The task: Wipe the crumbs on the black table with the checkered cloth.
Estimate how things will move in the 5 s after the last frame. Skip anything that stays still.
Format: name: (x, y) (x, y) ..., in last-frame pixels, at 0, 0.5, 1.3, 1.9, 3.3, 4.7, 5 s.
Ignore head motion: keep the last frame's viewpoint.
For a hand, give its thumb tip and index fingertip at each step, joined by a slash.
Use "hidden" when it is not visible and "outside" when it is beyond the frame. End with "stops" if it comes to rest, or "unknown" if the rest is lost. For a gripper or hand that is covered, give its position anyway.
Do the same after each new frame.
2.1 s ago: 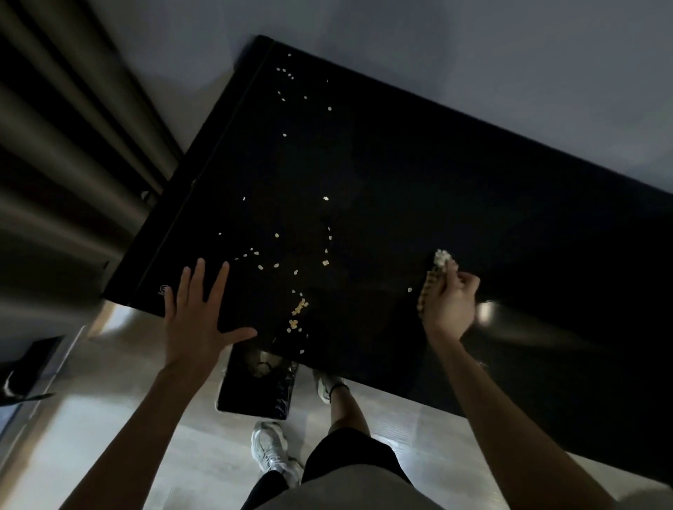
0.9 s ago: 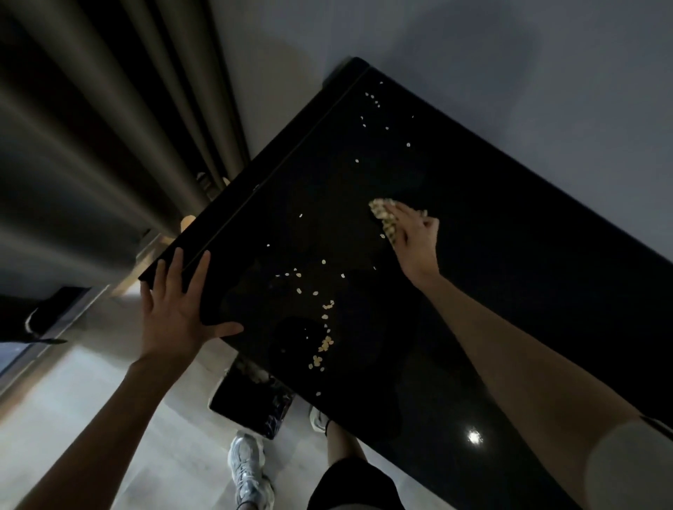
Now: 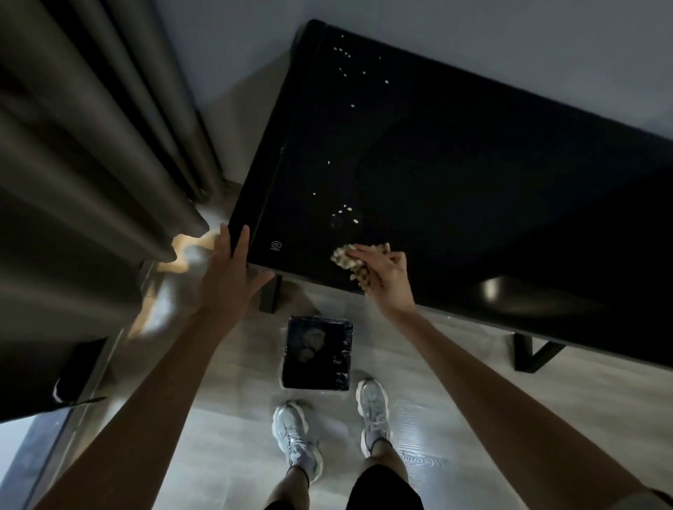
checkered cloth: (353, 262) (341, 299) (422, 149) (370, 44) (396, 62) (336, 153) (382, 140)
pale crumbs: (346, 215) (346, 215) (346, 215) (346, 215) (346, 215) (344, 179) (347, 187)
left hand: (270, 268)/(242, 224) (263, 252)/(238, 211) (285, 181)/(276, 161) (274, 152)/(279, 116) (276, 167)/(276, 127) (268, 192)/(266, 170) (265, 201)/(259, 179)
right hand: (371, 266)/(352, 249) (360, 294)/(337, 277) (436, 158)/(436, 139) (382, 44)/(376, 33) (404, 66)/(402, 58) (351, 156)/(338, 150) (388, 128)/(373, 117)

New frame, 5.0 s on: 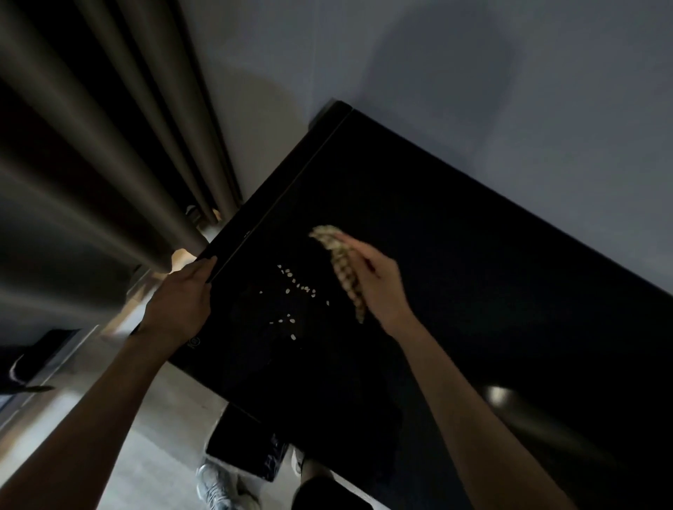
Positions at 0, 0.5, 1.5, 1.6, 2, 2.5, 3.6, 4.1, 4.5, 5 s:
checkered cloth: (341, 265) (391, 304) (254, 247) (233, 272) (220, 305) (332, 276) (252, 386) (263, 276) (184, 373) (273, 323)
pale crumbs: (296, 298) (296, 298) (294, 307) (291, 321) (256, 330) (281, 319) hidden hidden hidden hidden
left hand: (204, 287)/(210, 260) (182, 303)/(196, 270) (150, 336)/(164, 301) (137, 344)/(157, 308) (135, 351)/(154, 314) (137, 355)/(155, 315) (135, 361)/(154, 318) (121, 363)/(153, 316) (112, 364)/(150, 318) (150, 336)/(166, 298)
right hand: (351, 254)/(338, 238) (401, 314)/(405, 290) (274, 249)/(254, 243) (251, 275)/(233, 269) (237, 290)/(214, 294) (348, 289)/(337, 265) (271, 377)/(244, 361) (276, 287)/(270, 263) (202, 380)/(173, 371) (298, 323)/(270, 299)

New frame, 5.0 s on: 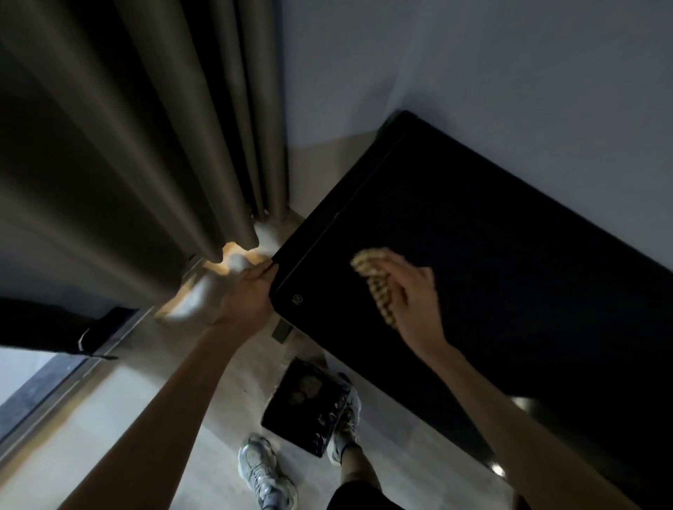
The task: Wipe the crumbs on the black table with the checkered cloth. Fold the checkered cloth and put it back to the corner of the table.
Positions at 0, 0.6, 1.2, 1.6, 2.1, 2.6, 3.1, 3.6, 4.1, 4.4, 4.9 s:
checkered cloth: (376, 280) (414, 158) (360, 157) (277, 256) (406, 260) (353, 275) (307, 372) (391, 363) (380, 451) (415, 508) (341, 427)
left hand: (264, 290)/(275, 261) (290, 239)/(305, 225) (279, 242)/(290, 231) (222, 274)/(239, 251) (251, 298)/(265, 271) (250, 310)/(266, 278) (265, 318)/(277, 290) (272, 338)/(300, 309) (370, 437)/(379, 382) (402, 482)/(391, 489) (277, 389)/(279, 381)
right hand: (396, 281)/(377, 259) (420, 164)/(419, 150) (369, 171)/(353, 162) (280, 277)/(256, 270) (421, 268)/(406, 250) (370, 294)/(353, 272) (328, 378)/(306, 363) (394, 386)/(392, 363) (379, 463)/(390, 449) outside/(427, 509) (406, 442)/(400, 432)

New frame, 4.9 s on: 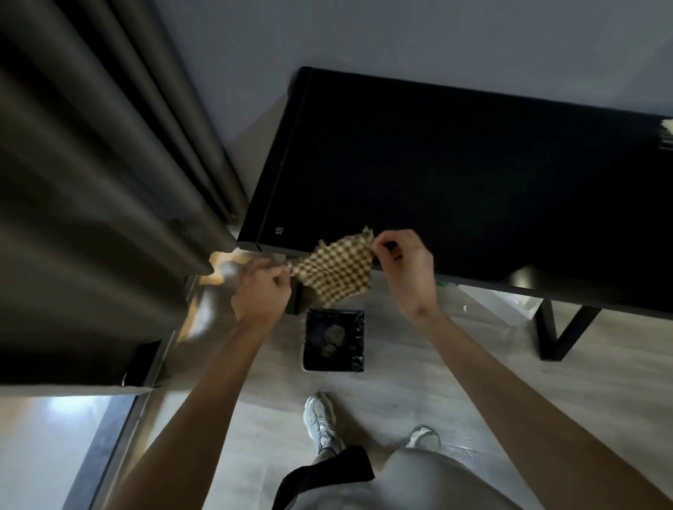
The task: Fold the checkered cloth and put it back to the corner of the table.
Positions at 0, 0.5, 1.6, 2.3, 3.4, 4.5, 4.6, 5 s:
checkered cloth: (336, 269) (352, 259) outside outside (664, 196) outside outside (669, 136)
left hand: (285, 271)/(286, 271) (260, 246)/(261, 248) outside outside outside/(665, 172) outside outside (658, 112)/(657, 109)
right hand: (376, 248)/(370, 245) (414, 235)/(411, 234) outside outside outside outside outside outside

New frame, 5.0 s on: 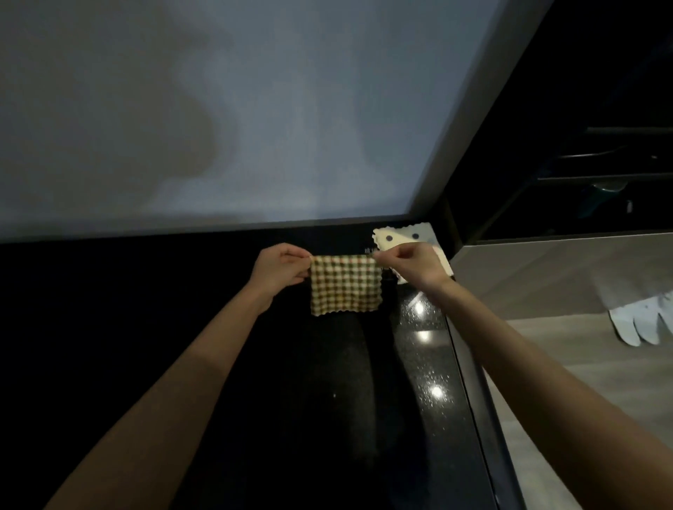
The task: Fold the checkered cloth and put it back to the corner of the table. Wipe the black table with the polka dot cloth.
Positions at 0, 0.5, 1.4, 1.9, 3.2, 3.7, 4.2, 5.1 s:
checkered cloth: (346, 284) (344, 255) (395, 202) (412, 253) stops
polka dot cloth: (411, 242) (405, 243) (489, 286) (490, 290) (406, 494) outside (418, 465) (354, 436)
left hand: (312, 262)/(310, 257) (328, 257)/(331, 242) (391, 201)/(383, 199) (459, 272)/(453, 238) outside/(373, 507) outside (286, 447)/(294, 410) (267, 356)/(268, 327)
right hand: (373, 252)/(379, 264) (401, 241)/(408, 233) (518, 231)/(518, 235) (511, 266)/(516, 271) outside outside (387, 467)/(432, 428) (339, 455)/(333, 409)

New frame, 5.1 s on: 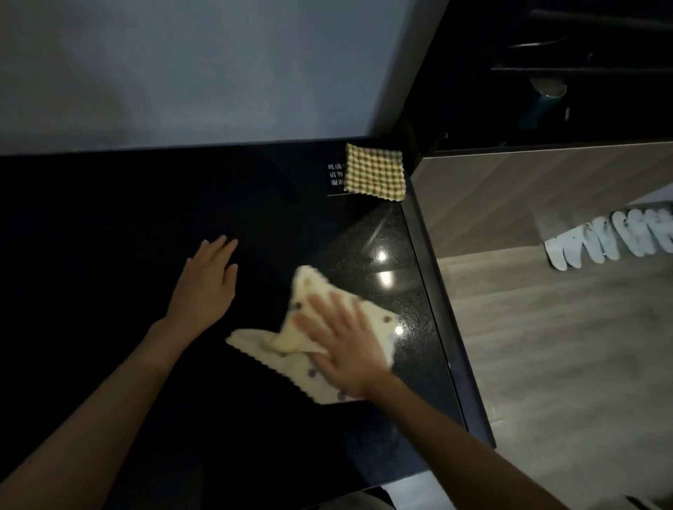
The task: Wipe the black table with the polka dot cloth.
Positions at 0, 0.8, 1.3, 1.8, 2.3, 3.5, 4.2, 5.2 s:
polka dot cloth: (326, 336) (296, 227) (257, 186) (278, 275) (244, 173) (421, 410) (352, 415) (290, 232)
left hand: (235, 263)/(234, 238) (193, 262)/(203, 223) (169, 252)/(177, 219) (145, 272)/(139, 228) (118, 282)/(123, 242) (188, 375)/(182, 338) (180, 374)/(176, 340) (178, 369)/(176, 339)
right hand: (313, 349)/(305, 311) (267, 241)/(274, 197) (241, 187)/(244, 157) (264, 281)/(264, 241) (223, 169)/(228, 139) (399, 395)/(427, 368) (341, 415)/(355, 374) (265, 235)/(271, 200)

